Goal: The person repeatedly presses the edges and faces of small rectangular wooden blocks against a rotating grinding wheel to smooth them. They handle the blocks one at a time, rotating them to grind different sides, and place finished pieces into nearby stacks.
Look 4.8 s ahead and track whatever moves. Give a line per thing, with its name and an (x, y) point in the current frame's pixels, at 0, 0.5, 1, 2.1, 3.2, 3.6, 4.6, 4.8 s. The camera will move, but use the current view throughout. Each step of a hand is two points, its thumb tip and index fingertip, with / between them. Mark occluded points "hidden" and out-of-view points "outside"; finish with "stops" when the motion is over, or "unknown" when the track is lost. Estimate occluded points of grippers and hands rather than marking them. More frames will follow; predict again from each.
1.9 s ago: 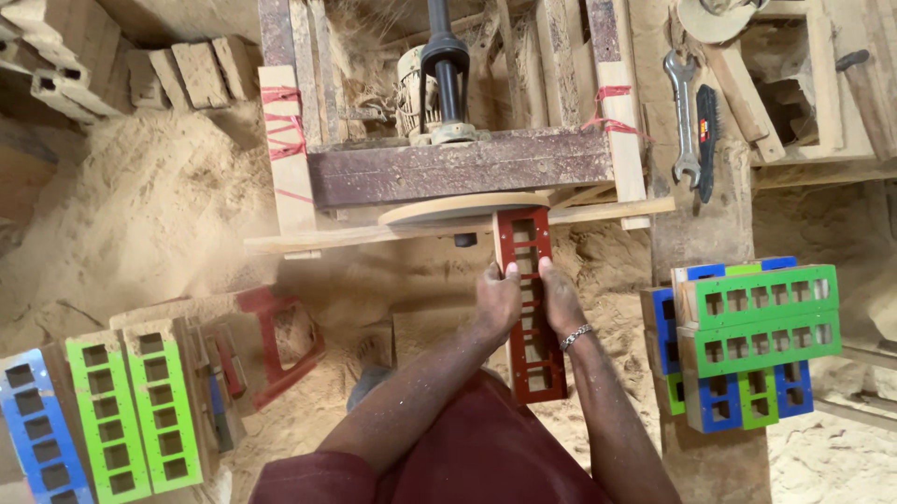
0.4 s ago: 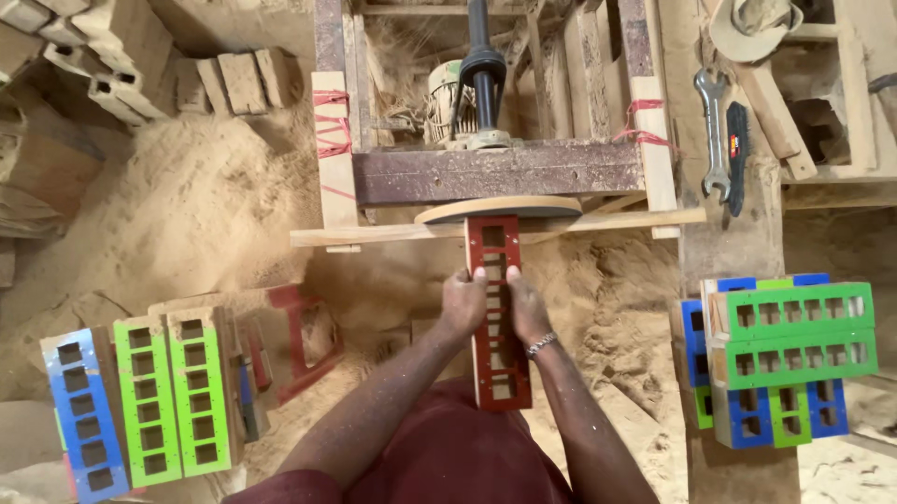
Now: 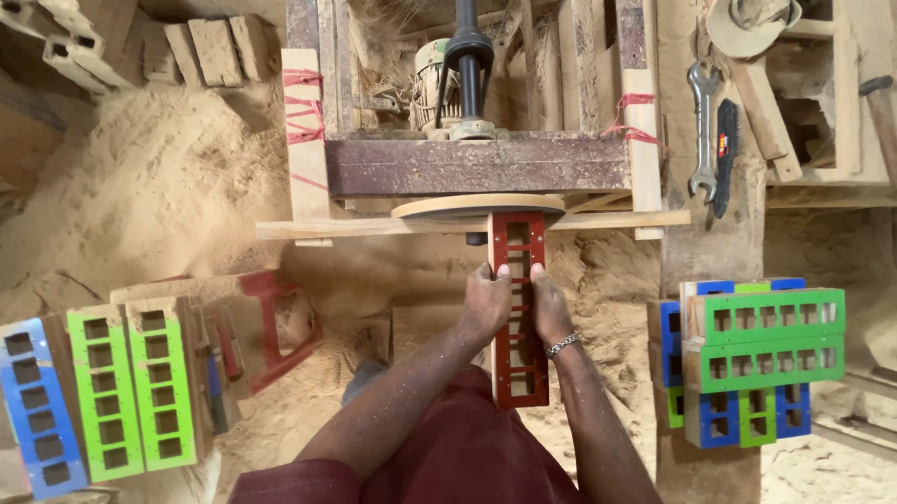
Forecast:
red-faced wooden block with square holes: (520, 309) (556, 301) (578, 397) (388, 252) (492, 230) (560, 220) (407, 240) (396, 227)
left hand: (503, 267)/(505, 272) (553, 273)/(553, 279) (599, 408)/(566, 344) (352, 261)/(349, 248) (465, 241)/(455, 239) (535, 226)/(526, 238) (367, 250)/(376, 244) (359, 240)/(363, 232)
right hand: (540, 268)/(516, 279) (582, 264)/(555, 282) (599, 342)/(568, 308) (489, 252)/(468, 275) (592, 223)/(573, 240) (657, 214)/(635, 229) (505, 239)/(488, 256) (494, 220)/(480, 245)

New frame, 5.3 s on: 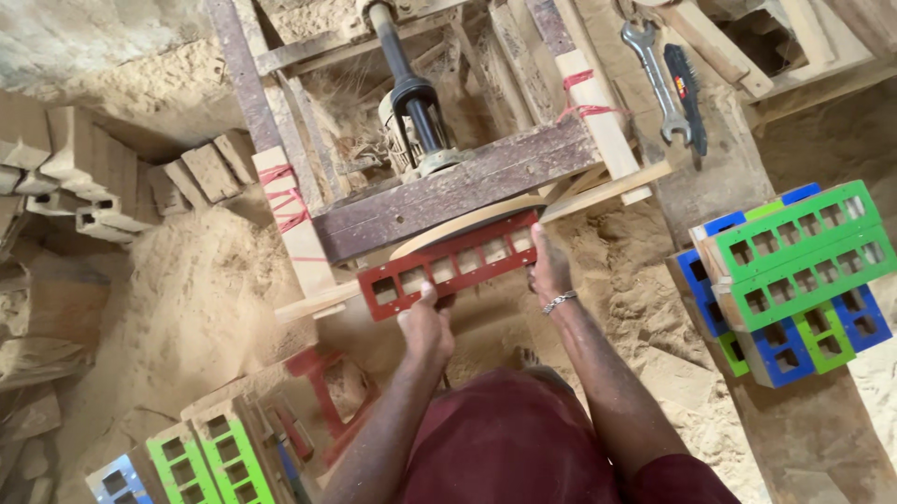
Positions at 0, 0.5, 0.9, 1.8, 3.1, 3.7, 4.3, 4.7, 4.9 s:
red-faced wooden block with square holes: (451, 263) (535, 221) (589, 337) (491, 338) (553, 302) (594, 302) (576, 390) (514, 345) (500, 323)
left hand: (427, 287)/(419, 278) (513, 237)/(510, 236) (525, 354)/(492, 336) (452, 302)/(476, 307) (523, 272)/(529, 280) (575, 282)/(574, 277) (558, 422)/(542, 372) (479, 316)/(499, 316) (463, 290)/(484, 295)
right hand: (539, 225)/(533, 250) (626, 181)/(613, 208) (619, 342)/(627, 308) (489, 285)/(473, 301) (554, 253)/(540, 272) (604, 263)/(591, 268) (591, 413)/(569, 367) (519, 298)/(499, 308) (500, 273)/(487, 292)

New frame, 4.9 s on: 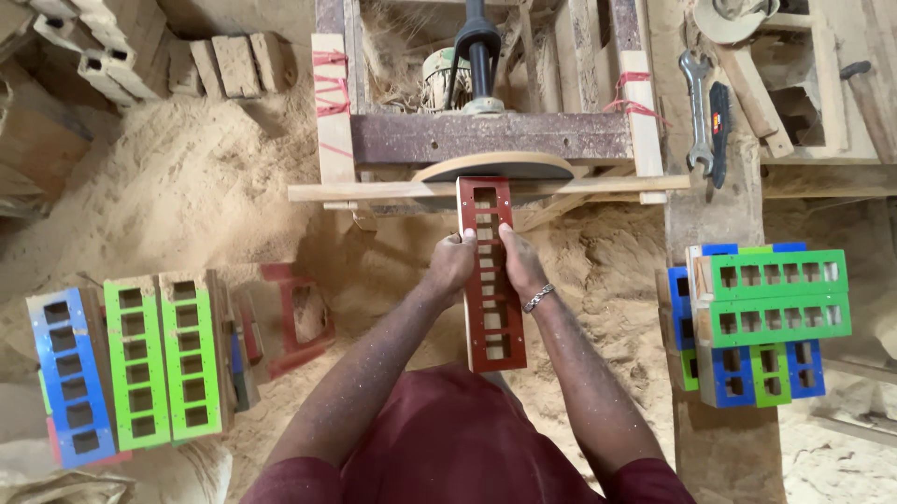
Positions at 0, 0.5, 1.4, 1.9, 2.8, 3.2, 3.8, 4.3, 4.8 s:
red-faced wooden block with square holes: (492, 273) (523, 269) (578, 258) (591, 301) (464, 263) (443, 195) (466, 187) (534, 177) (666, 260)
left hand: (470, 229)/(486, 242) (502, 229)/(511, 246) (560, 219)/(565, 238) (571, 318)/(560, 288) (413, 277)/(431, 268) (407, 196)/(420, 193) (438, 190)/(448, 201) (513, 169)/(521, 182) (604, 260)/(611, 258)
right hand: (507, 226)/(488, 243) (540, 221)/(518, 242) (598, 210)/(576, 232) (613, 309)/(603, 290) (560, 276)/(545, 258) (531, 189)/(512, 197) (554, 186)/(535, 196) (623, 163)/(594, 175) (781, 330)/(727, 290)

